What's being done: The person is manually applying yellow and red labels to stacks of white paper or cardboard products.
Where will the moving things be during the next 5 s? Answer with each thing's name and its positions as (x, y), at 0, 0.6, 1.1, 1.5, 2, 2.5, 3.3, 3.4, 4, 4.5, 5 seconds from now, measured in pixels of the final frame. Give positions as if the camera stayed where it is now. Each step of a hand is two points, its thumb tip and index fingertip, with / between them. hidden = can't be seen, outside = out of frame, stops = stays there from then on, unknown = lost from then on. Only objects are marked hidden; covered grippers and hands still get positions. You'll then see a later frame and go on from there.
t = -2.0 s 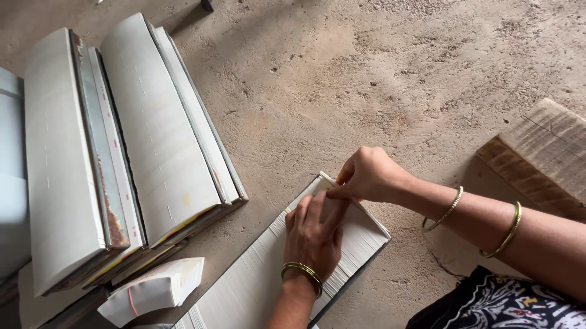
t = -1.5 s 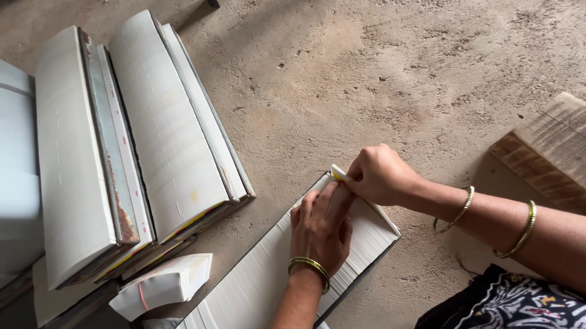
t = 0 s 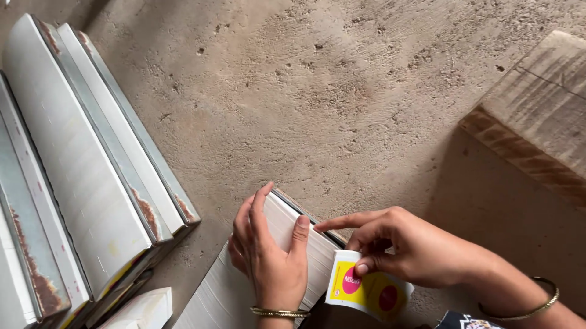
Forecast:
small stack of yellow and red printed paper cup blanks: (368, 287) (372, 274) (374, 267) (351, 274) (357, 266) (357, 270) (364, 269) (362, 269) (376, 265) (389, 256) (372, 267)
left hand: (306, 218)/(266, 188) (307, 227)/(262, 191) (305, 228)/(264, 194) (305, 227)/(257, 193) (306, 227)/(255, 194) (306, 228)/(255, 194) (302, 232)/(252, 195) (303, 232)/(253, 195) (301, 235)/(243, 196) (292, 238)/(230, 199) (300, 229)/(233, 193)
right hand: (360, 272)/(357, 265) (360, 254)/(353, 247) (360, 237)/(346, 240) (358, 271)/(318, 246) (359, 266)/(325, 239) (357, 273)/(326, 249) (363, 264)/(325, 241) (363, 264)/(324, 241) (371, 256)/(357, 249) (400, 238)/(371, 244) (381, 260)/(355, 246)

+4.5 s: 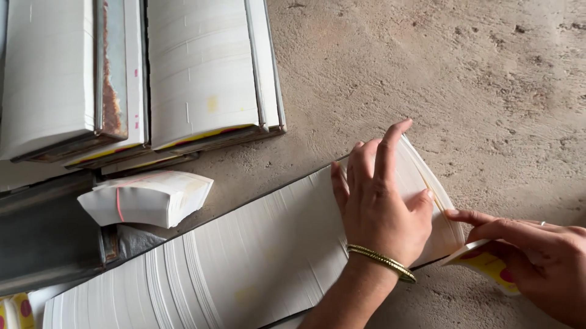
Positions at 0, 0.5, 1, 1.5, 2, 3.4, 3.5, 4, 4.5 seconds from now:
small stack of yellow and red printed paper cup blanks: (483, 262) (471, 264) (464, 255) (456, 250) (456, 250) (461, 253) (460, 254) outside outside
left hand: (427, 196)/(400, 119) (440, 191)/(401, 114) (442, 188)/(403, 113) (447, 185)/(404, 108) (443, 183)/(400, 107) (448, 179)/(405, 110) (455, 183)/(411, 109) (415, 209)/(397, 154) outside
right hand: (504, 251)/(471, 242) (481, 262)/(459, 236) (488, 261)/(462, 241) (481, 253)/(453, 227) (478, 250)/(450, 223) (478, 263)/(461, 207) (477, 263)/(460, 212) outside outside

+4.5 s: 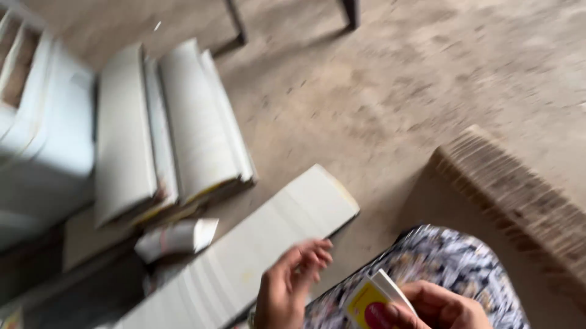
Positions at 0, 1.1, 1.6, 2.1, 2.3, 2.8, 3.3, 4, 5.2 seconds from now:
small stack of yellow and red printed paper cup blanks: (385, 311) outside outside outside outside outside outside outside outside
right hand: (387, 307)/(390, 301) outside (303, 326)/outside outside outside outside outside outside outside

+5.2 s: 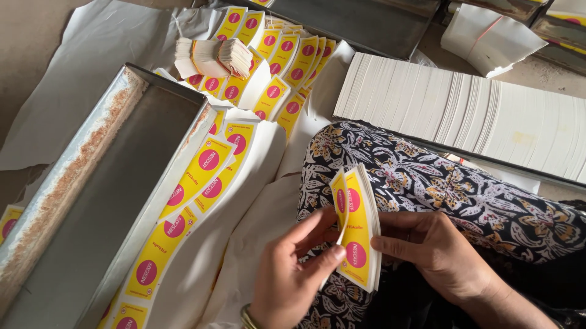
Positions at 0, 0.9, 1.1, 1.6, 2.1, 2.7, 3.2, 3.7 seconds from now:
small stack of yellow and red printed paper cup blanks: (356, 228) (354, 233) (352, 232) (333, 202) (330, 200) (438, 178) outside outside
left hand: (344, 248)/(331, 207) (338, 246)/(337, 217) (344, 244)/(343, 221) (312, 220)/(290, 174) (268, 220)/(293, 176) (409, 168)/(428, 158) outside outside
right hand: (376, 243)/(359, 224) (369, 247)/(357, 234) (362, 241)/(355, 229) (375, 218)/(353, 188) (371, 219)/(354, 184) (483, 202)/(484, 174) outside outside

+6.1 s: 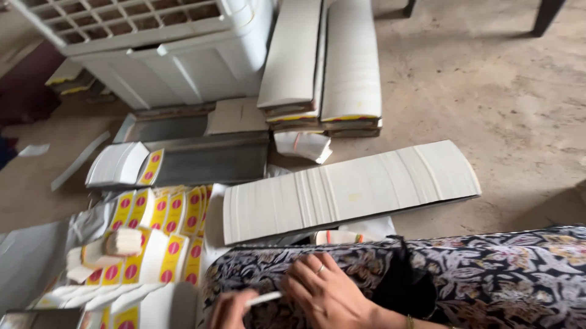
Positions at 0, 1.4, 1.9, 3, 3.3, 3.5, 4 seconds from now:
small stack of yellow and red printed paper cup blanks: (270, 297) (488, 161) (482, 163) (481, 165) (558, 191) (568, 306) outside
right hand: (300, 297)/(289, 282) (481, 145)/(487, 147) (474, 147)/(477, 150) (498, 176)/(485, 162) (571, 210)/(572, 202) outside outside

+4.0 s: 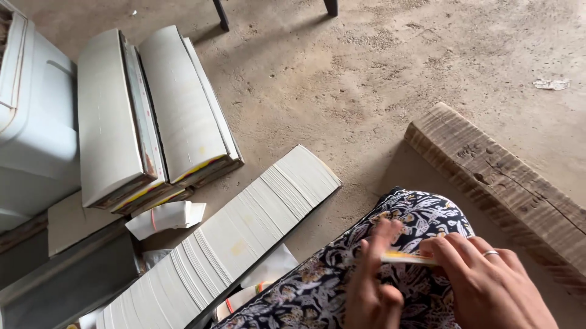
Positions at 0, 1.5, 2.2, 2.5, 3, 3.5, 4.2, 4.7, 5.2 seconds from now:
small stack of yellow and red printed paper cup blanks: (417, 260) (416, 243) (440, 251) (394, 177) (331, 150) (323, 157) stops
left hand: (378, 276)/(373, 216) (400, 241)/(394, 208) (411, 232)/(419, 234) (366, 165)/(370, 157) (313, 147)/(282, 117) (314, 150)/(272, 128) (315, 149)/(274, 131) stops
right hand: (458, 273)/(431, 247) (450, 265)/(435, 236) (472, 261)/(466, 245) (414, 176)/(405, 163) (332, 139)/(330, 138) (324, 150)/(323, 149) (322, 153)/(323, 150) (321, 154)/(322, 152) (324, 160)/(325, 157)

